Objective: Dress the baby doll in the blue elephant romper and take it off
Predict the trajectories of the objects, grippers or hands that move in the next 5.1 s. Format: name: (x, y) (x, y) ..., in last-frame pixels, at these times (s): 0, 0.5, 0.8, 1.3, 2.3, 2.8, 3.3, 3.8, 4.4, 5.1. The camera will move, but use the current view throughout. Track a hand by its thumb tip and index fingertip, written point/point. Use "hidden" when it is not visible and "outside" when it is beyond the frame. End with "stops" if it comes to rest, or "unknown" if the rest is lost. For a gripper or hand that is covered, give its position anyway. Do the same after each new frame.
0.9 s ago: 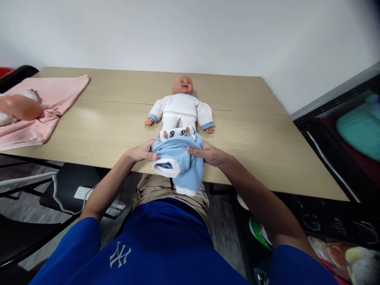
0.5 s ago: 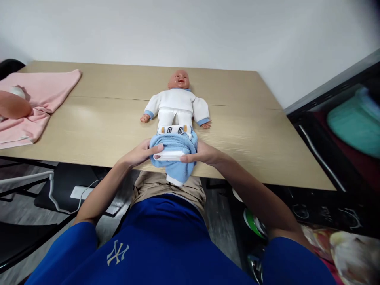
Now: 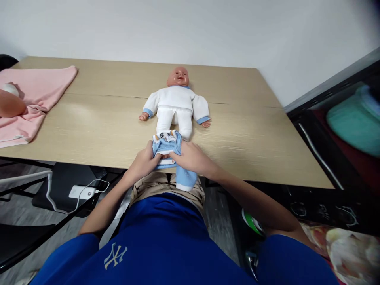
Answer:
blue elephant romper: (172, 154) (172, 152) (173, 148) (178, 134) (181, 135) (187, 136) (184, 140) (183, 140) (189, 155) (183, 148)
left hand: (160, 152)/(159, 148) (159, 152)/(158, 144) (159, 147)/(158, 139) (165, 138)/(160, 135) (190, 126)/(185, 122) (184, 137)/(182, 136) (177, 143)/(177, 140) (186, 138)/(184, 141) (180, 155)/(181, 148) (185, 145)/(189, 135)
right hand: (170, 152)/(169, 151) (171, 152)/(170, 144) (172, 149)/(169, 137) (175, 141)/(177, 130) (193, 133)/(187, 135) (201, 133)/(193, 137) (196, 147)/(195, 152) (187, 150)/(189, 141) (194, 164)/(197, 159) (189, 157)/(198, 147)

